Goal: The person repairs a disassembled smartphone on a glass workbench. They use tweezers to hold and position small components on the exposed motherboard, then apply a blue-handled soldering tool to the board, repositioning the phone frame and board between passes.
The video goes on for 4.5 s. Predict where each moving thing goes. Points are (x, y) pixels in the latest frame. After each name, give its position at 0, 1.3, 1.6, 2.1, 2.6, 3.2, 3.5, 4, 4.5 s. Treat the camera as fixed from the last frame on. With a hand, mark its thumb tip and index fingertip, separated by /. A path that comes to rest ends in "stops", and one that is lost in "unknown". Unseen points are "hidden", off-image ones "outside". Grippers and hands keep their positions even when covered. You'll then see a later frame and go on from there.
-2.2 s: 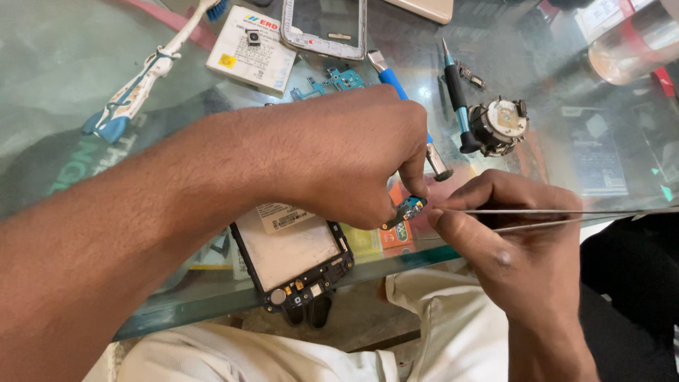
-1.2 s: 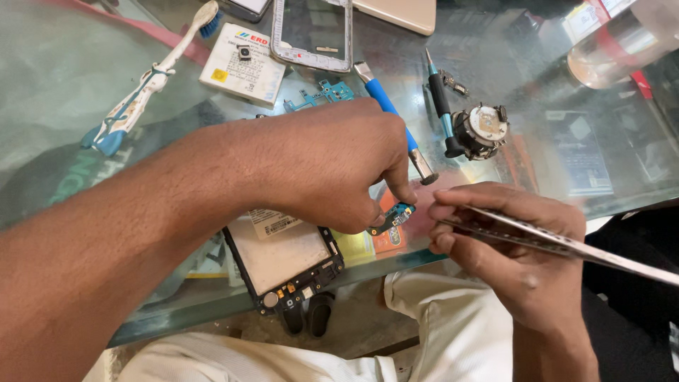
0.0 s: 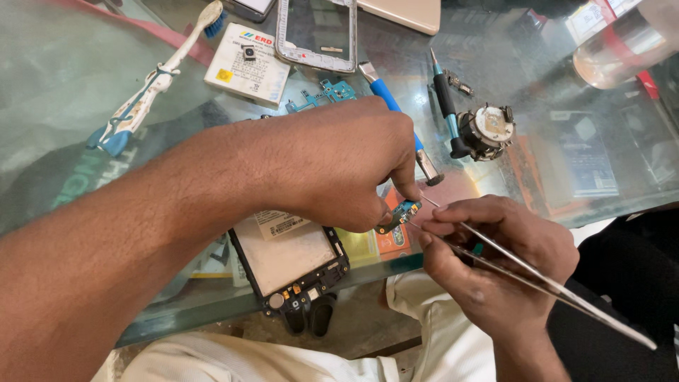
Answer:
long metal tweezers: (536, 278) (566, 240) (547, 235) (557, 254) (555, 259) (552, 253) (556, 253) (575, 238) (565, 252)
left hand: (369, 208)/(403, 198) (380, 212)/(410, 200) (385, 206)/(413, 196) (388, 210)/(415, 197) (369, 205)/(394, 202) (374, 207)/(404, 200) (377, 218)/(405, 203) (364, 233)/(405, 204) (383, 242)/(408, 188)
right hand: (428, 228)/(445, 210) (475, 232)/(482, 220) (450, 229)/(461, 219) (454, 224)/(471, 216) (455, 233)/(468, 232) (450, 230)/(463, 232) (448, 227)/(459, 227) (509, 230)/(512, 225) (516, 233)/(522, 232)

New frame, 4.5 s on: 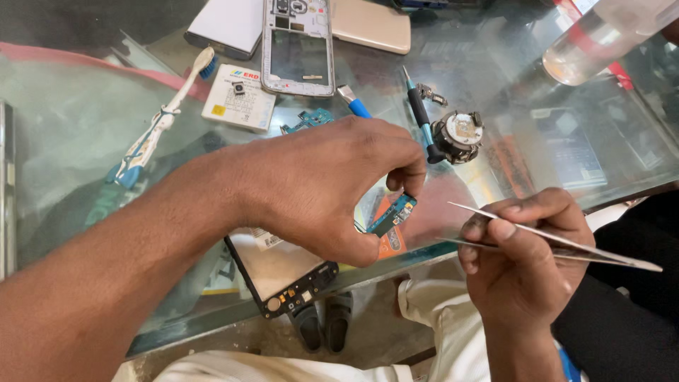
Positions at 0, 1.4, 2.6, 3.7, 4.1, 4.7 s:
blue phone motherboard: (392, 215) (395, 186) (373, 184) (374, 190) (294, 132) (300, 143)
long metal tweezers: (554, 243) (503, 271) (514, 190) (524, 242) (533, 207) (545, 219)
left hand: (375, 246)/(395, 194) (397, 220)/(430, 186) (397, 196)/(419, 176) (402, 206)/(407, 192) (394, 224)/(419, 196) (397, 243)/(413, 204)
right hand: (506, 228)/(511, 227) (464, 229)/(469, 218) (491, 190)/(469, 200) (449, 211)/(442, 207) (467, 207)/(449, 204) (483, 219)/(470, 224)

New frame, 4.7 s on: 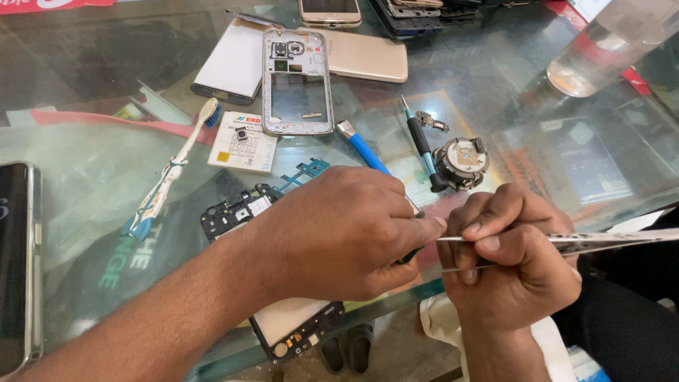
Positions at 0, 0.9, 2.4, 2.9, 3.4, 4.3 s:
blue phone motherboard: (304, 175) (400, 221) (392, 209) (391, 209) (390, 196) (287, 149)
long metal tweezers: (562, 242) (555, 294) (557, 275) (542, 281) (521, 290) (543, 246)
left hand: (408, 270)/(422, 230) (419, 222)/(444, 189) (413, 217)/(432, 192) (414, 215)/(435, 186) (415, 202)/(435, 172) (414, 203)/(434, 177)
right hand: (496, 243)/(483, 248) (497, 253)/(494, 236) (493, 244)/(490, 225) (466, 234)/(473, 224) (454, 228)/(466, 216) (484, 219)/(473, 215)

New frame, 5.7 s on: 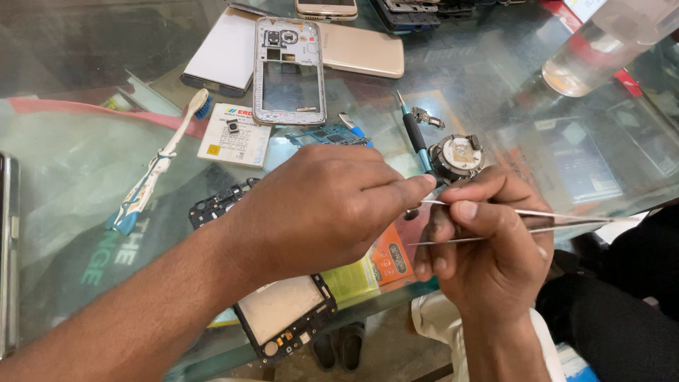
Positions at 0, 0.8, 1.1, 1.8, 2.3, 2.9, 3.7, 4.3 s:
blue phone motherboard: (327, 137) (335, 135) (390, 202) (268, 156) (274, 118) (411, 202) (263, 153) (267, 161)
long metal tweezers: (527, 219) (528, 211) (548, 244) (529, 289) (553, 300) (544, 289) (519, 319) (513, 312)
left hand: (390, 207)/(422, 187) (398, 211)/(428, 184) (405, 215)/(420, 186) (399, 210)/(410, 187) (392, 188)/(392, 180) (407, 215)/(412, 195) (407, 198)/(423, 178) (405, 212)/(417, 192)
right hand: (478, 205)/(457, 206) (494, 201)/(476, 203) (488, 215)/(477, 215) (454, 232)/(464, 220) (477, 256)/(478, 256) (483, 248)/(479, 235) (471, 254)/(476, 250) (469, 252)/(480, 244)

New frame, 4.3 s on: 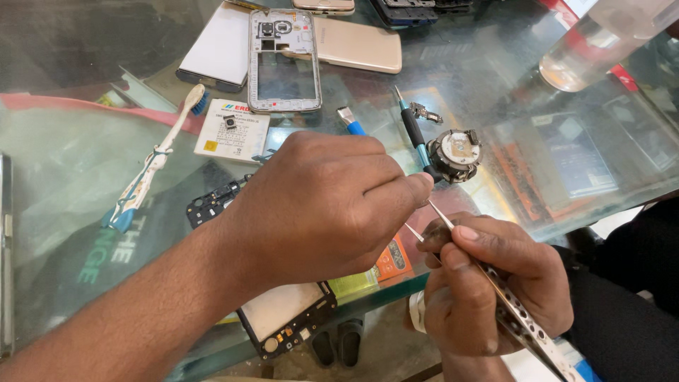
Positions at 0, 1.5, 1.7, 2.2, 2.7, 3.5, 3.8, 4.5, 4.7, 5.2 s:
blue phone motherboard: (264, 157) (285, 135) (279, 137) (275, 141) (271, 146) (303, 121) (341, 146) (421, 198) stops
long metal tweezers: (511, 306) (516, 301) (527, 296) (497, 314) (527, 295) (540, 299) (549, 304) (521, 300) (522, 298) (531, 264)
left hand: (403, 207)/(416, 187) (401, 200)/(414, 190) (396, 201)/(410, 183) (393, 217)/(408, 200) (397, 204)/(410, 185) (422, 175)/(432, 154) (402, 186)/(416, 178) (400, 208)/(406, 193) (395, 207)/(403, 196) (404, 207)/(420, 191)
right hand: (467, 247)/(478, 239) (449, 239)/(455, 230) (451, 237)/(455, 229) (436, 238)/(442, 239) (454, 232)/(458, 225) (464, 242)/(461, 238) (495, 264)/(499, 228) (464, 248)/(479, 242) (460, 247)/(475, 241) (468, 233)/(467, 227)

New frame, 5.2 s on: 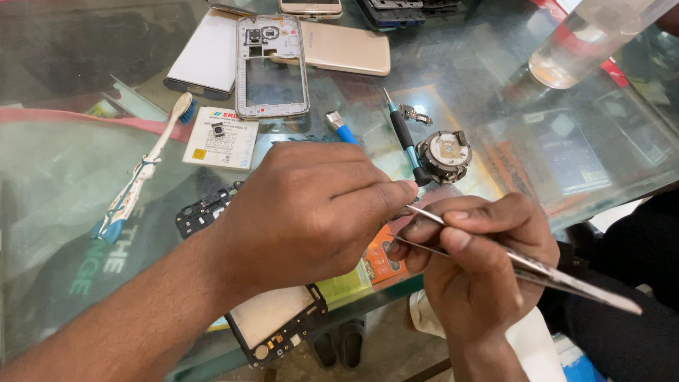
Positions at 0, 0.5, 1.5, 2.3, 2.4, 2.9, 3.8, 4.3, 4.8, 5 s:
blue phone motherboard: (410, 199) (408, 198) (319, 130) (410, 201) (410, 201) (415, 203) (424, 208) (379, 212) (343, 215) (353, 171)
long metal tweezers: (523, 263) (530, 265) (505, 224) (521, 265) (520, 283) (515, 226) (546, 275) (522, 281) (485, 280) (472, 280)
left hand: (394, 210)/(409, 193) (396, 207)/(404, 190) (397, 209)/(404, 196) (398, 218)/(399, 195) (394, 221)/(397, 196) (396, 217)/(403, 201) (428, 234)/(411, 203) unknown
right hand: (460, 233)/(459, 227) (483, 244)/(482, 226) (474, 220)/(465, 218) (463, 233)/(463, 227) (457, 240)/(465, 229) (469, 216)/(457, 218) (507, 267)/(495, 256) (521, 278)/(514, 261) (507, 280)/(506, 267) (503, 282)/(504, 265)

